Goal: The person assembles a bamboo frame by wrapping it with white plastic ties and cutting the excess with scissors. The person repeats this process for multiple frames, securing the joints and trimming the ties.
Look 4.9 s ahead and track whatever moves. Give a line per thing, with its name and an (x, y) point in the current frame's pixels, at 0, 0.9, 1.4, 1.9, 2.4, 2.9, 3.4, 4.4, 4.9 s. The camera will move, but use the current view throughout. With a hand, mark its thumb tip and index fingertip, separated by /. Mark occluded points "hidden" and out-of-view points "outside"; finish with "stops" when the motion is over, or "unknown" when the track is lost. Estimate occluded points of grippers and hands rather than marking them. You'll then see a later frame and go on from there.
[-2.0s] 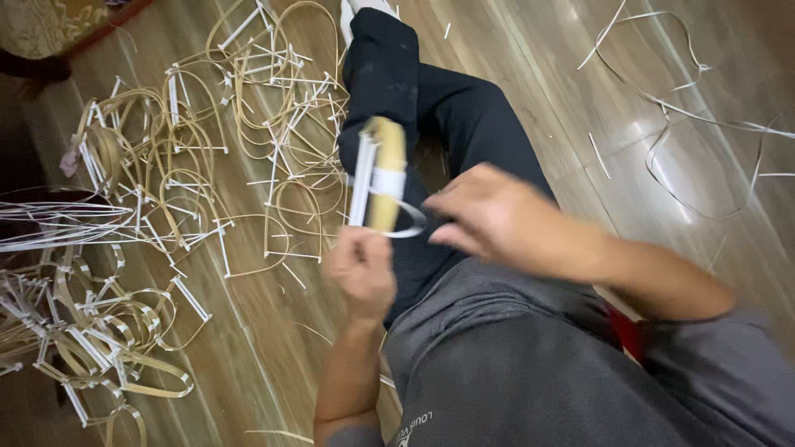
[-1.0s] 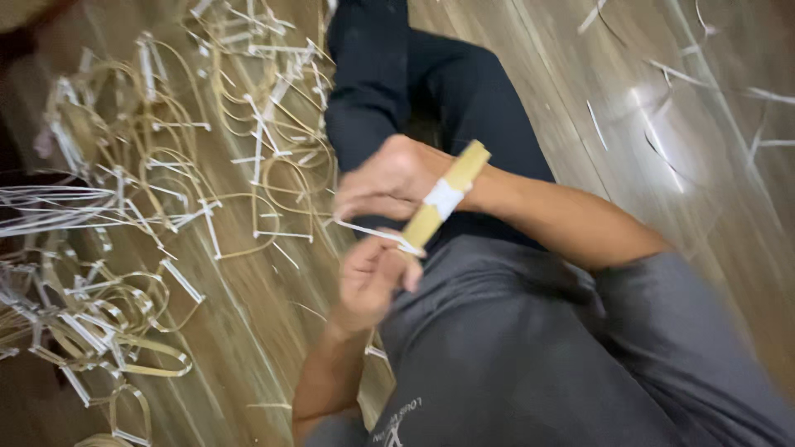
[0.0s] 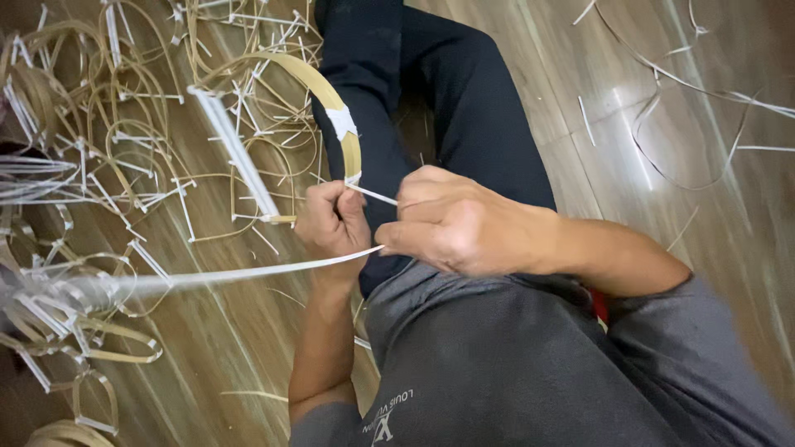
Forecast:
bamboo hoop frame with white bindings: (338, 122) (308, 125) (188, 132) (391, 144) (477, 194) (367, 152) (325, 110) (327, 135) (331, 141)
white plastic tie strip: (298, 266) (403, 200) (397, 181) (408, 213) (409, 218) (343, 188) (374, 197) (507, 255) (480, 235)
left hand: (350, 185)/(346, 187) (301, 180)/(310, 197) (206, 194)/(223, 212) (374, 207)/(370, 214) (415, 247)/(420, 252) (363, 217)/(373, 210) (332, 175)/(341, 176) (349, 196)/(339, 201) (330, 212)/(334, 221)
right hand: (395, 252)/(385, 238) (433, 258)/(417, 250) (491, 240)/(478, 211) (408, 234)/(400, 201) (400, 210)/(398, 213) (394, 207)/(385, 178) (378, 264)/(371, 248) (368, 210)/(383, 214) (374, 204)/(378, 206)

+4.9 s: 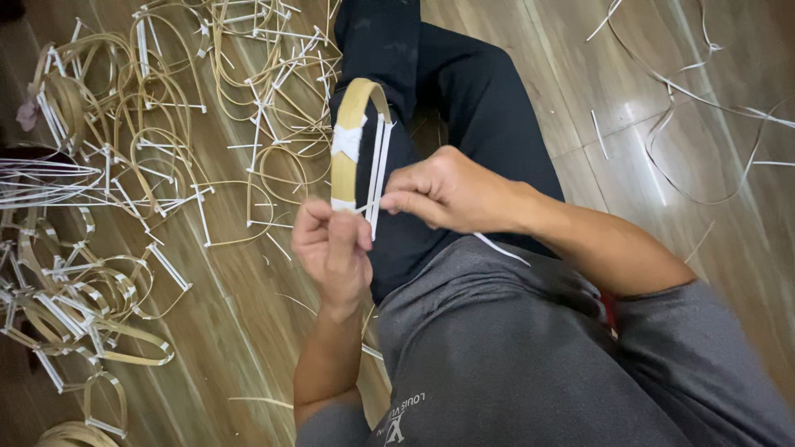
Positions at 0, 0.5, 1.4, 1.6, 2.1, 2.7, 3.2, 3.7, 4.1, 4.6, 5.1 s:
bamboo hoop frame with white bindings: (348, 143) (454, 182) (382, 117) (361, 113) (367, 159) (339, 187) (350, 192) (282, 195) (375, 278) (415, 292) (413, 299)
white plastic tie strip: (487, 241) (356, 219) (261, 242) (332, 208) (296, 318) (339, 281) (367, 303) (345, 246) (388, 205) (394, 169) (411, 170)
left hand: (343, 211)/(345, 220) (394, 240)/(409, 228) (388, 204)/(376, 183) (380, 191)/(368, 186) (345, 235)/(356, 247) (320, 244)/(335, 261) (354, 251)/(346, 249) (283, 238)/(287, 236) (373, 215)/(373, 202) (409, 220)/(401, 191) (420, 225)/(413, 196)
right hand: (386, 205)/(389, 208) (347, 213)/(347, 201) (377, 241)/(365, 228) (391, 219)/(383, 209) (394, 256)/(387, 247) (383, 265)/(372, 258) (376, 254)/(366, 249) (423, 287)/(403, 260) (419, 187)/(400, 172) (414, 214)/(391, 199) (428, 218)/(408, 206)

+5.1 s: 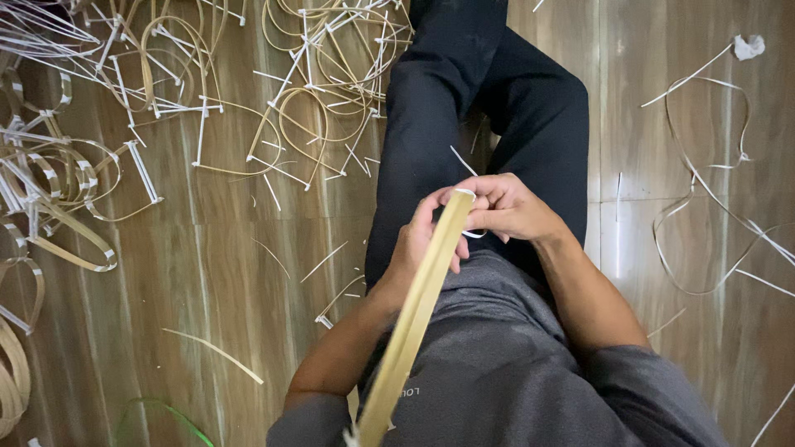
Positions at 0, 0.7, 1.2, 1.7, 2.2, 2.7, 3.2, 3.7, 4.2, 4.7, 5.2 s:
bamboo hoop frame with white bindings: (422, 292) (389, 262) (389, 232) (407, 200) (397, 202) stops
white plastic tie strip: (466, 165) (482, 244) (461, 250) (397, 269) (419, 250) (440, 234) (383, 229) (388, 234) (440, 233) stops
left hand: (455, 223)/(456, 192) (462, 250)/(466, 240) (429, 262)/(425, 247) (353, 302)/(352, 290) (404, 287)/(406, 276) (444, 252)/(451, 238) (441, 247)/(444, 231) (434, 245)/(440, 234) (446, 236)/(442, 243) (448, 242)/(448, 240) (448, 241)/(448, 240)
right hand: (465, 219)/(448, 199) (465, 226)/(447, 208) (457, 233)/(435, 201) (454, 226)/(431, 189) (450, 227)/(427, 194) (452, 229)/(430, 196) stops

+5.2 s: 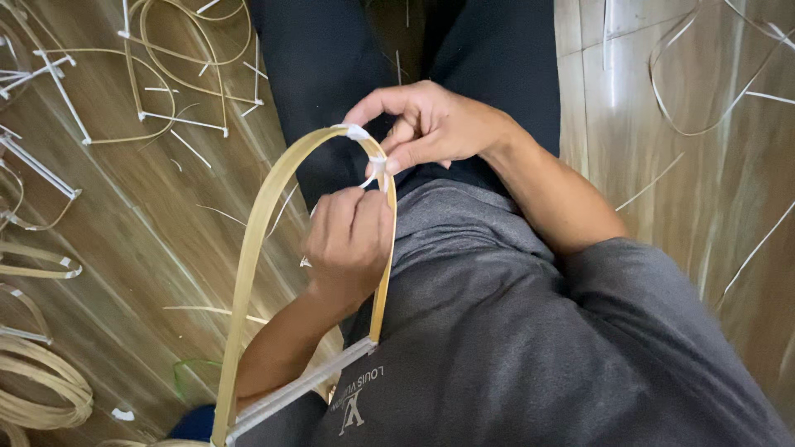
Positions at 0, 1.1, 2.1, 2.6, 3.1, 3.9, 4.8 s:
bamboo hoop frame with white bindings: (304, 147) (301, 139) (291, 161) (264, 182) (130, 103) (28, 142) (129, 183)
white plastic tie strip: (365, 184) (308, 116) (365, 220) (171, 158) (117, 127) outside (315, 159)
left hand: (380, 186)/(378, 188) (346, 145)/(338, 131) (308, 156)/(311, 155) (287, 222)/(315, 210) outside/(38, 289) (156, 233)/(161, 218) (194, 211)/(155, 211)
right hand: (388, 165)/(351, 126) (382, 169)/(337, 102) (355, 180)/(310, 139) (313, 196)/(250, 160) unknown

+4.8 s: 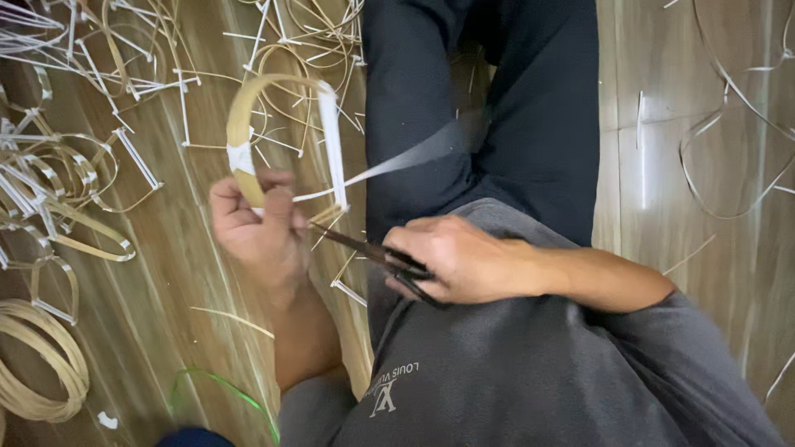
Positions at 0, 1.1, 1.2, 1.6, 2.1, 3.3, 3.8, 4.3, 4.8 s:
bamboo hoop frame with white bindings: (242, 156) (245, 182) (239, 180) (199, 176) (214, 146) (383, 204) (470, 138) (454, 135) (437, 139)
white plastic tie strip: (385, 168) (359, 137) (356, 136) (330, 145) (295, 149) hidden (386, 170) (444, 69) (386, 164)
black scissors: (385, 258) (368, 242) (378, 239) (654, 64) hidden (683, 176) stops
left hand: (281, 189)/(251, 184) (332, 196)/(270, 202) (321, 195)/(261, 202) (259, 208)/(208, 192) (291, 192)/(227, 164) (348, 156)/(350, 124) (398, 155)/(393, 117) (422, 206)/(430, 208) (404, 200)/(421, 201)
right hand: (396, 287)/(394, 266) (360, 262)/(381, 283) (381, 253)/(398, 268) (625, 64)/(620, 80) (570, 151)/(579, 154) (518, 241)/(504, 230) (455, 225)/(434, 214) (480, 183)/(460, 184) (464, 198)/(453, 214)

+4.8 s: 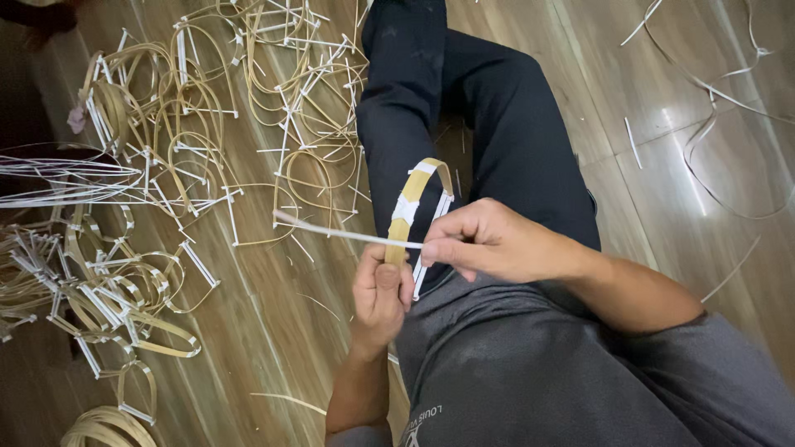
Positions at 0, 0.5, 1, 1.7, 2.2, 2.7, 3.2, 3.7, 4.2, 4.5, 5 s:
bamboo hoop frame with white bindings: (406, 209) (399, 216) (350, 223) (371, 225) (409, 221) (415, 223) (412, 223) (417, 217) (412, 223) (481, 261) (469, 242)
white plastic tie strip: (360, 237) (365, 255) (432, 262) (438, 255) (421, 272) (410, 266) (407, 270) (412, 269) (418, 262) (405, 267) (398, 256)
left hand: (388, 263)/(405, 261) (379, 265)/(392, 268) (319, 277)/(340, 273) (351, 270)/(362, 276) (383, 271)/(392, 275) (392, 275)/(397, 275) (385, 272)/(395, 276) (388, 269)/(400, 279) (378, 271)/(391, 281) (417, 290)/(432, 313) (409, 277)/(432, 289)
right hand: (428, 252)/(426, 267) (425, 267)/(428, 279) (494, 265)/(500, 276) (503, 252)/(512, 261) (416, 290)/(407, 276) (415, 272)/(413, 285) (416, 275)/(412, 287) (419, 275)/(425, 278) (435, 257)/(423, 256) (403, 256)/(392, 253) (398, 249)/(387, 243)

